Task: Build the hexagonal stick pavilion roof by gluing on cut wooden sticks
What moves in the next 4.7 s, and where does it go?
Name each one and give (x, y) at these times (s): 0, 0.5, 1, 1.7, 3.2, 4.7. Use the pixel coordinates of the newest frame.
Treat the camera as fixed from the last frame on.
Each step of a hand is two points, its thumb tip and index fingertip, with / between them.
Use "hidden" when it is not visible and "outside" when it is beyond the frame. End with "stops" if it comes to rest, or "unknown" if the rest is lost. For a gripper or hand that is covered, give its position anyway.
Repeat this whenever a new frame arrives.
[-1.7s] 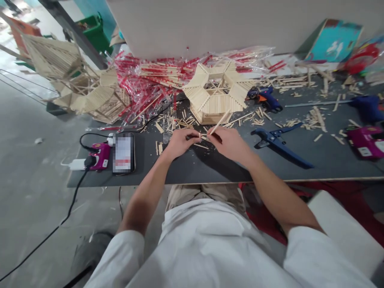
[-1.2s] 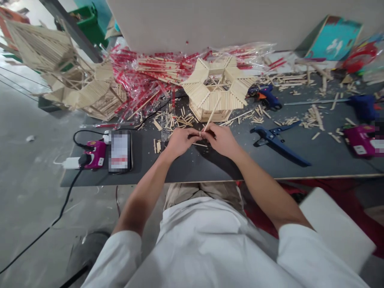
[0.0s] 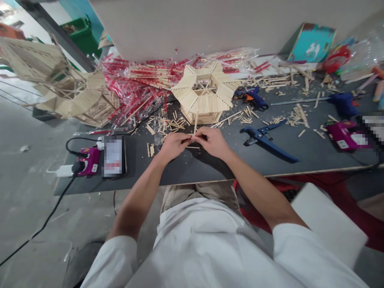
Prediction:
long wooden stick: (196, 122) (205, 111) (208, 109) (209, 117) (210, 120) (199, 130)
left hand: (193, 140)/(192, 144) (197, 140)/(199, 142) (202, 142)/(202, 142) (193, 140)/(199, 132) (192, 137)/(193, 137) (196, 143)/(192, 147)
right hand: (192, 137)/(195, 141) (195, 135)/(200, 139) (195, 134)/(202, 138) (199, 134)/(205, 138) (199, 136)/(202, 139) (194, 142)/(197, 144)

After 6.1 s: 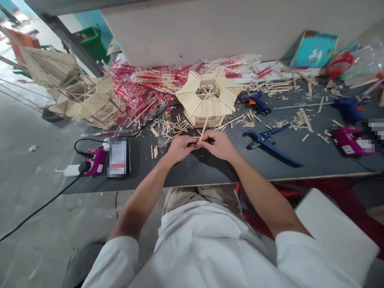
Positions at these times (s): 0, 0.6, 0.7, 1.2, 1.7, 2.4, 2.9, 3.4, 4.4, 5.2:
long wooden stick: (204, 128) (213, 121) (215, 121) (212, 121) (213, 122) (220, 127) (219, 130) (222, 133) (218, 132) (218, 133)
dark blue cutting pliers: (267, 142) (267, 142) (267, 142) (267, 142) (267, 142) (267, 142) (260, 147) (226, 157) (223, 157) (218, 155)
left hand: (199, 145)/(196, 148) (207, 143)/(209, 149) (208, 145)/(209, 150) (208, 145)/(209, 150) (208, 147)/(205, 152) (209, 152)/(205, 159) stops
right hand: (198, 143)/(201, 144) (202, 141)/(208, 142) stops

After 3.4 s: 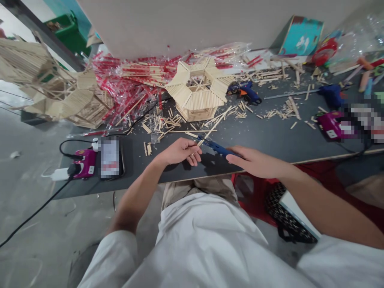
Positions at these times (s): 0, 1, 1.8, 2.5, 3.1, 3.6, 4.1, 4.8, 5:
long wooden stick: (215, 126) (211, 125) (211, 125) (209, 126) (226, 124) (226, 124) (226, 124) (220, 124) (223, 123)
dark blue cutting pliers: (219, 149) (217, 149) (212, 147) (212, 146) (217, 144) (256, 133) (265, 134) (268, 135) (268, 135)
left hand: (204, 148)/(200, 155) (205, 147)/(200, 154) (205, 146)/(200, 154) (204, 145)/(199, 153) (201, 140)/(197, 149) (180, 127)/(181, 131) (187, 136)/(187, 138) (186, 133)/(187, 133) (186, 135)/(187, 134)
right hand: (225, 156)/(221, 158) (216, 155)/(224, 162) (217, 152)/(226, 161) (215, 151)/(226, 158) (220, 149)/(230, 152) (254, 143)/(267, 136) (265, 142)/(284, 130) (229, 127)/(228, 127) (232, 127)/(230, 128)

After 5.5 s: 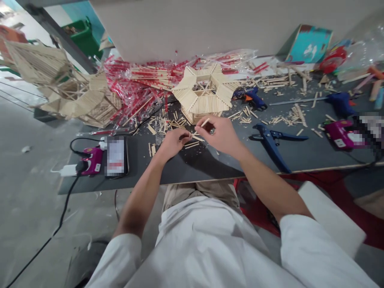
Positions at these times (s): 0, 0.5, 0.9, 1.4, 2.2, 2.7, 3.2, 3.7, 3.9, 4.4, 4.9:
long wooden stick: (203, 125) (193, 127) (189, 128) (191, 127) (192, 130) (198, 123) (202, 128) (200, 130) (199, 131) (203, 134) (202, 134)
dark blue cutting pliers: (274, 142) (274, 142) (274, 142) (274, 142) (274, 142) (274, 142) (274, 142) (269, 150) (245, 156) (212, 151) (210, 148)
left hand: (190, 139)/(191, 140) (186, 141)/(189, 141) (188, 140)/(189, 142) (189, 140)/(189, 144) (190, 140)/(188, 144) (193, 139)/(195, 144) (199, 145)/(197, 150) (199, 146)/(198, 150) (200, 147)/(197, 151) (200, 151)/(196, 154) (199, 150)/(196, 155)
right hand: (197, 129)/(200, 131) (190, 130)/(192, 134) (186, 132)/(190, 137) (187, 135)/(192, 137) (189, 138)/(195, 140) (191, 135)/(195, 137) (268, 154)/(283, 129) (275, 160)/(273, 146) (255, 163)/(244, 154) (217, 155)/(210, 155) (217, 154)/(208, 152)

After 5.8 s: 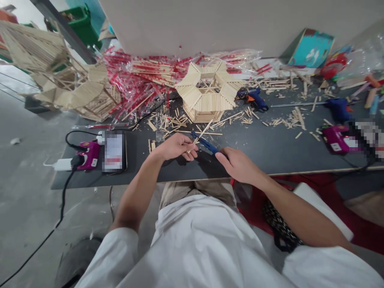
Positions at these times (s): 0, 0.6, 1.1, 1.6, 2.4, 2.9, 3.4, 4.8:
dark blue cutting pliers: (210, 146) (211, 146) (253, 139) (264, 142) (258, 142) (258, 142) (258, 142) hidden
blue glue gun with orange trigger: (254, 97) (254, 97) (254, 97) (254, 97) (251, 94) (262, 81) (258, 5) (223, 52)
short wooden stick: hidden (194, 142) hidden hidden (174, 43) (187, 58) (186, 55) (194, 65)
left hand: (201, 148)/(196, 152) (200, 147)/(195, 151) (188, 135)/(189, 138) (191, 133)/(195, 133) (181, 56)/(181, 50) (189, 67)/(190, 66) (188, 64)/(189, 61) (195, 73)/(194, 73)
right hand: (215, 152)/(220, 161) (218, 152)/(225, 157) (254, 148)/(265, 145) (266, 151)/(282, 140) (251, 100)/(256, 97) (265, 90)/(266, 93) (251, 26)/(257, 22) (221, 59)/(224, 52)

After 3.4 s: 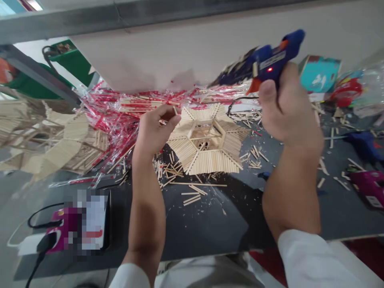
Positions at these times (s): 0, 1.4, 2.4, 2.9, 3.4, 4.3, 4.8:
blue glue gun with orange trigger: (264, 64) (219, 109) (222, 110) (226, 108) (223, 111) (223, 110) (223, 108)
short wooden stick: (175, 110) (186, 116) stops
left hand: (178, 119)/(180, 115) (188, 123)/(187, 124) stops
right hand: (256, 86)/(261, 76) (218, 118)/(222, 103) (221, 116)/(222, 108) (221, 115)/(228, 103) (219, 116)/(221, 108) (219, 117)/(222, 107) (219, 115)/(222, 103)

